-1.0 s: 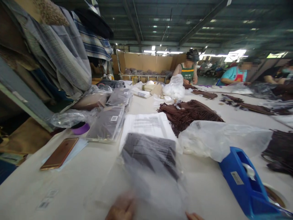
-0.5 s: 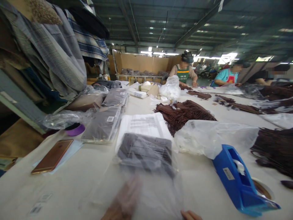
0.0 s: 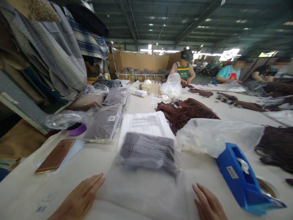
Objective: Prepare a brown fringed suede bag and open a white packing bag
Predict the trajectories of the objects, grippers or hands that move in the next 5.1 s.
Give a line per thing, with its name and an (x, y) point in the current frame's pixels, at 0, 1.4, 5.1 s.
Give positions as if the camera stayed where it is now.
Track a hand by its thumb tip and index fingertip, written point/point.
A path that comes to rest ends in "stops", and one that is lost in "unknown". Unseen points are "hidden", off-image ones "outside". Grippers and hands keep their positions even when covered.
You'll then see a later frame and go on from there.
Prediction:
left hand: (90, 195)/(103, 182) (112, 170)/(111, 179) (149, 173)/(153, 160)

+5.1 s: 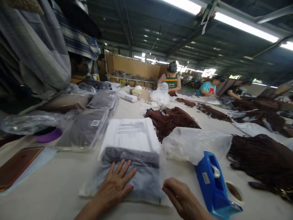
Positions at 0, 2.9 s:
left hand: (132, 184)/(137, 169) (109, 183)/(108, 165)

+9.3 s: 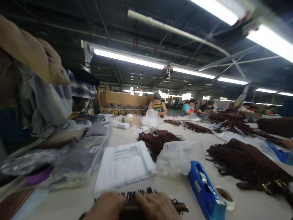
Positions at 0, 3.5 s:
brown fringed suede bag: (135, 208) outside
left hand: (113, 206)/(119, 214) outside/(146, 217)
right hand: (144, 218)/(137, 204) (151, 205)/(153, 213)

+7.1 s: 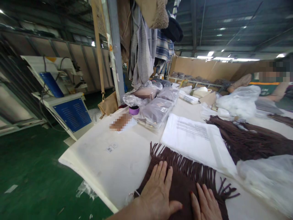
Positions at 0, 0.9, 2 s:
brown fringed suede bag: (181, 193) (180, 202) (188, 166)
left hand: (182, 201)/(170, 166) (159, 157)/(156, 163) (183, 153)/(189, 164)

